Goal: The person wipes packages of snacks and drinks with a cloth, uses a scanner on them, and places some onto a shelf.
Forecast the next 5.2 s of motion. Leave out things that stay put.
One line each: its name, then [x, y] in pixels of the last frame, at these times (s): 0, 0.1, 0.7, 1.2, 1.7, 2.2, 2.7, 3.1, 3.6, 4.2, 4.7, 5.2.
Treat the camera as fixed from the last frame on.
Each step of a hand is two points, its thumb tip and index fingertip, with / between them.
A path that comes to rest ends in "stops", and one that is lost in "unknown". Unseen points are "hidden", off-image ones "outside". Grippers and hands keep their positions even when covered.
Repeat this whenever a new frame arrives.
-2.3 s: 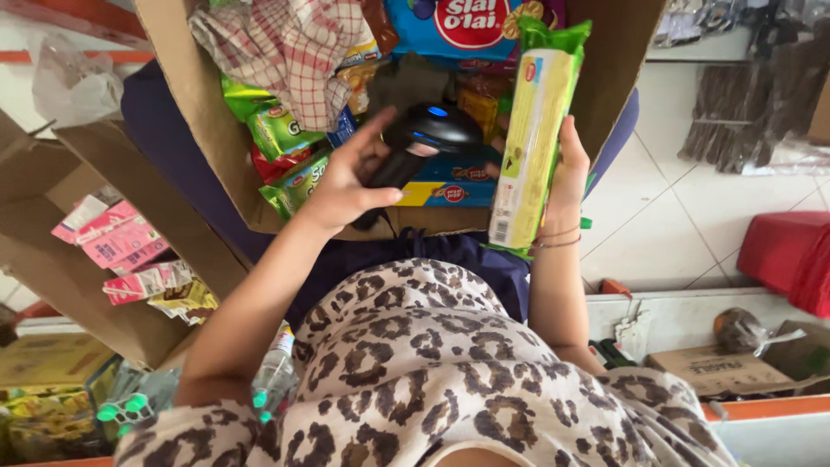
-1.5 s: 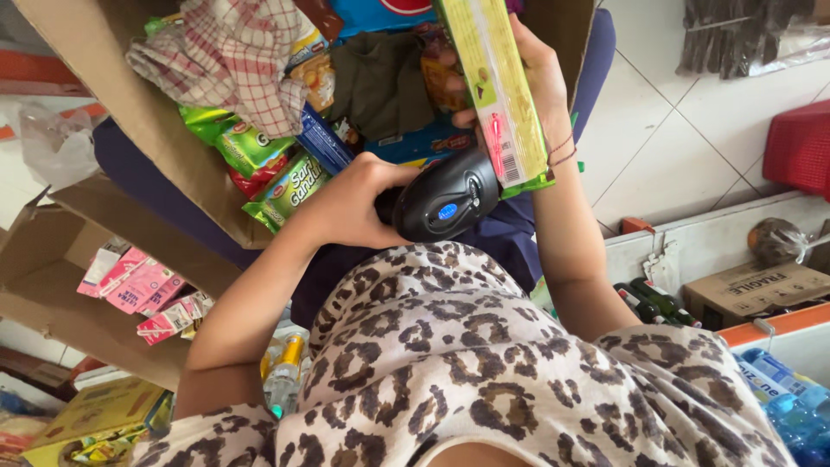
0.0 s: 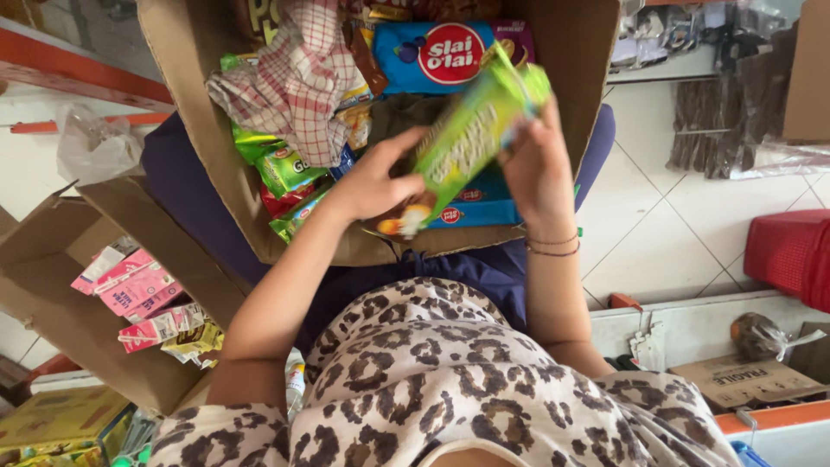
green Sari Gandum pack (chocolate): [464, 145] [454, 179] [440, 183] [600, 34] outside outside outside outside outside outside outside hidden
left hand: [424, 183]/[431, 123] [408, 199]/[435, 146] [393, 178]/[426, 86] [332, 88]/[335, 31] [368, 17]/outside outside outside outside outside outside outside [379, 104]/[378, 78]
right hand: [525, 128]/[524, 78] [547, 128]/[565, 61] [534, 180]/[517, 155] [640, 137]/[613, 101] outside outside outside outside outside outside outside [553, 39]/[540, 35]

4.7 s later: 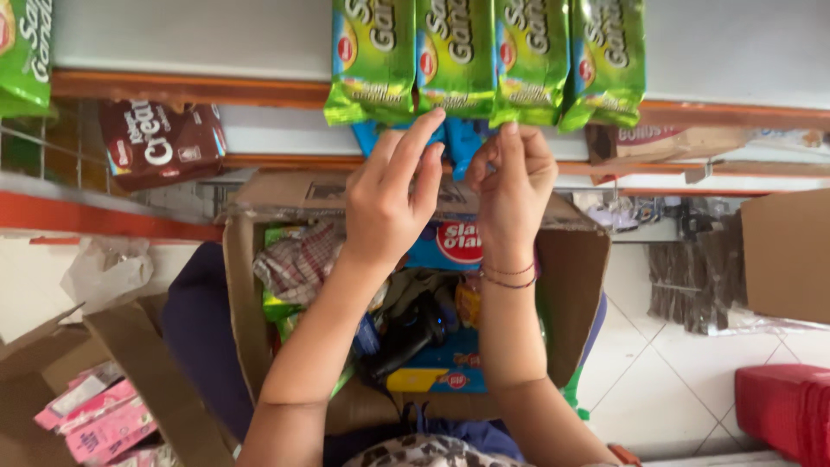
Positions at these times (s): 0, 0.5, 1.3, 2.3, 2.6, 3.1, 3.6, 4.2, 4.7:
black barcode scanner: [415, 335] [415, 335] [415, 335] [415, 335] [415, 335] [415, 335] [422, 309] [473, 346] [495, 367]
blue Oreo pack: [367, 335] [367, 335] [367, 335] [358, 298] [355, 287] [402, 334] [475, 278] [497, 265] [493, 264]
brown Malkist chocolate cracker pack: [391, 237] [391, 237] [361, 249] [449, 268] [463, 267] [513, 286] stops
left hand: [436, 145]/[438, 117] [408, 291]/[409, 273] [311, 288]/[306, 252] [388, 309]/[363, 282] [374, 312]/[369, 281] [400, 330]/[377, 299] [422, 308]/[416, 289] [483, 392]/[465, 354] [506, 413]/[493, 362]
right hand: [514, 125]/[499, 139] [553, 258]/[543, 254] [373, 265]/[394, 214] [447, 273]/[483, 247] [460, 274]/[493, 247] [466, 298]/[510, 263] [483, 317]/[504, 282] [503, 300]/[528, 271] [499, 301]/[524, 271]

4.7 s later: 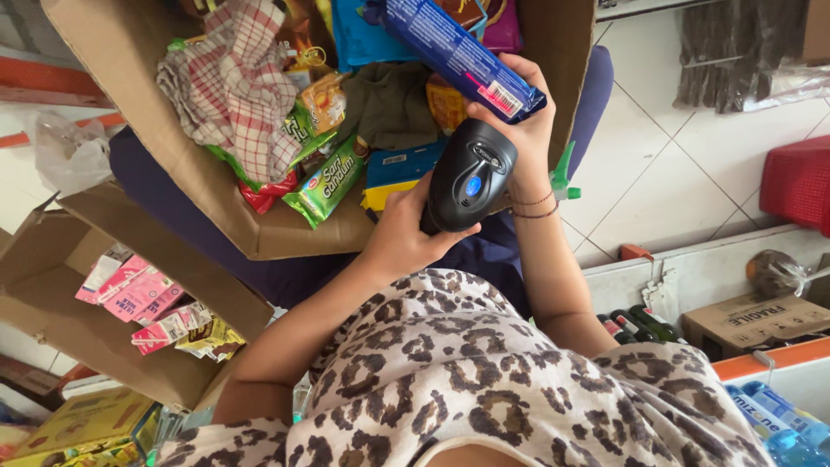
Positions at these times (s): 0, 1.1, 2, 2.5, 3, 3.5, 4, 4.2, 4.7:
black barcode scanner: [464, 179] hidden [406, 141] stops
blue Oreo pack: [456, 54] [534, 77] outside outside outside outside hidden hidden hidden
red and white checkered cloth: [233, 88] [233, 88] [233, 88] [233, 88] [233, 88] [233, 88] [233, 88] [233, 88] [259, 69]
left hand: [479, 226]/[463, 174] [497, 53]/outside outside outside outside outside [523, 48]/outside [407, 97]/[399, 53] [323, 115]/[282, 48]
right hand: [469, 105]/[499, 62] [588, 124]/[632, 94] outside outside outside outside outside [737, 20]/outside [505, 77]/[503, 60]

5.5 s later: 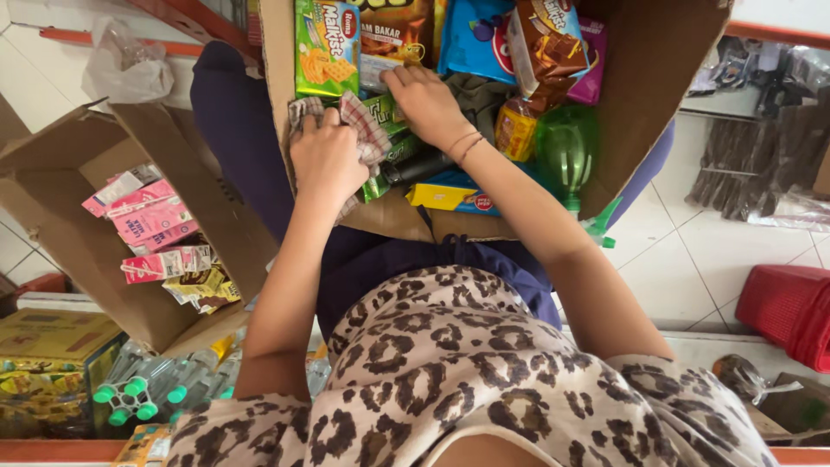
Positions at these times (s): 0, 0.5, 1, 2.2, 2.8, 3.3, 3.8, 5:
green Sari Gandum pack (yellow end): [383, 113] [424, 123] [450, 125] [552, 154] [486, 174] [485, 160] [590, 96] [531, 147]
red and white checkered cloth: [350, 130] [356, 165] stops
olive green cloth: [477, 101] [477, 101] [477, 101] [492, 96] [520, 71] [519, 32] [463, 154] [456, 41]
left hand: [353, 166]/[347, 152] [383, 92]/[382, 85] [447, 141]/[449, 72] [473, 150]/[477, 133] [519, 111]/[485, 46] [518, 81]/[515, 1] [480, 191]/[496, 176] [469, 79]/[450, 31]
right hand: [402, 105]/[384, 77] [412, 190]/[386, 173] [494, 194]/[520, 98] [593, 136]/[541, 130] [513, 136]/[490, 119] [516, 118]/[491, 89] [632, 83]/[586, 50] [560, 144]/[507, 132]

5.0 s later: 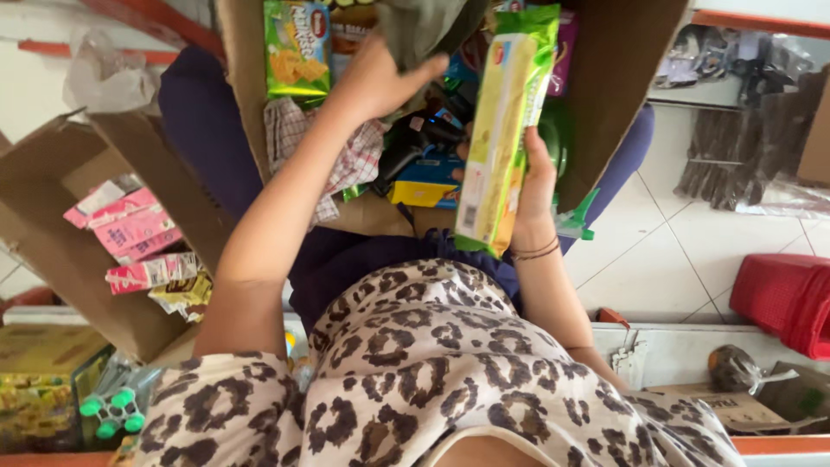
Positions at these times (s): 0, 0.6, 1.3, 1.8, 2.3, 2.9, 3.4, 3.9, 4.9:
green Sari Gandum pack (yellow end): [506, 132] [474, 135] [500, 64] [444, 136] [437, 100] [557, 27] [442, 200] [605, 65] [509, 68]
red and white checkered cloth: [324, 149] [352, 127] [491, 164] [371, 7] [359, 20] [489, 145] [478, 48] [411, 144] [406, 112]
olive green cloth: [428, 29] [414, 86] stops
left hand: [443, 67]/[424, 22] [340, 150]/[344, 97] [479, 230]/[505, 187] [375, 42]/[392, 15] [396, 52]/[362, 24] [462, 210]/[477, 154] [465, 112]/[451, 50] [401, 188]/[394, 166] outside
right hand: [533, 129]/[482, 119] [498, 128]/[452, 128] [509, 121]/[478, 100] [473, 112]/[417, 120] [469, 119]/[446, 90] [506, 48]/[573, 12] [462, 87]/[455, 70] [662, 53]/[619, 12] [574, 190]/[555, 137]

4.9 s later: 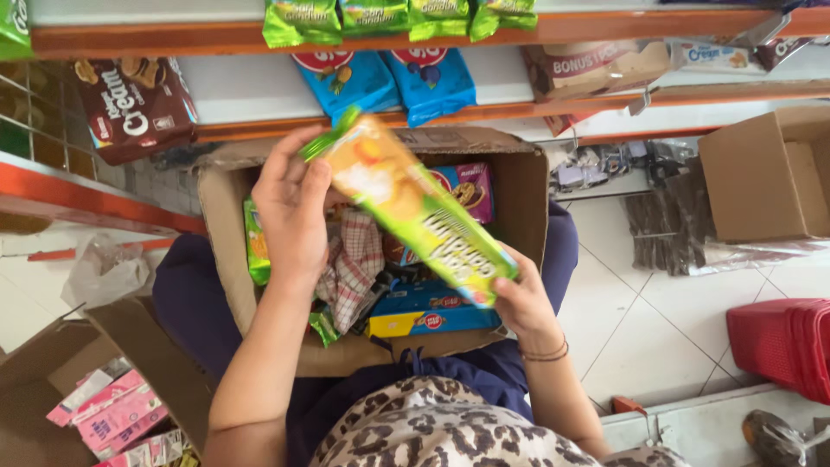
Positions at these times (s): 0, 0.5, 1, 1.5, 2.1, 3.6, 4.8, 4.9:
green Sari Gandum pack (yellow end): [412, 210] [583, 47] outside outside outside hidden hidden hidden
olive green cloth: [353, 230] [353, 230] [353, 230] [353, 230] [353, 230] [353, 230] [396, 192] [392, 191]
brown Malkist chocolate cracker pack: [403, 212] [403, 212] [403, 212] [403, 212] [403, 212] [301, 177] [332, 199] [334, 201]
left hand: [323, 159]/[316, 141] [344, 151]/[349, 134] [350, 146]/[352, 130] [355, 154]/[358, 140] [357, 203]/[361, 194] [306, 206]/[279, 176] unknown
right hand: [495, 281]/[475, 241] [594, 145]/[576, 126] [561, 54]/[563, 37] [560, 19]/[560, 17] [568, 77]/[581, 60] [391, 250]/[392, 213] [385, 208]/[440, 202] [387, 205]/[434, 196]

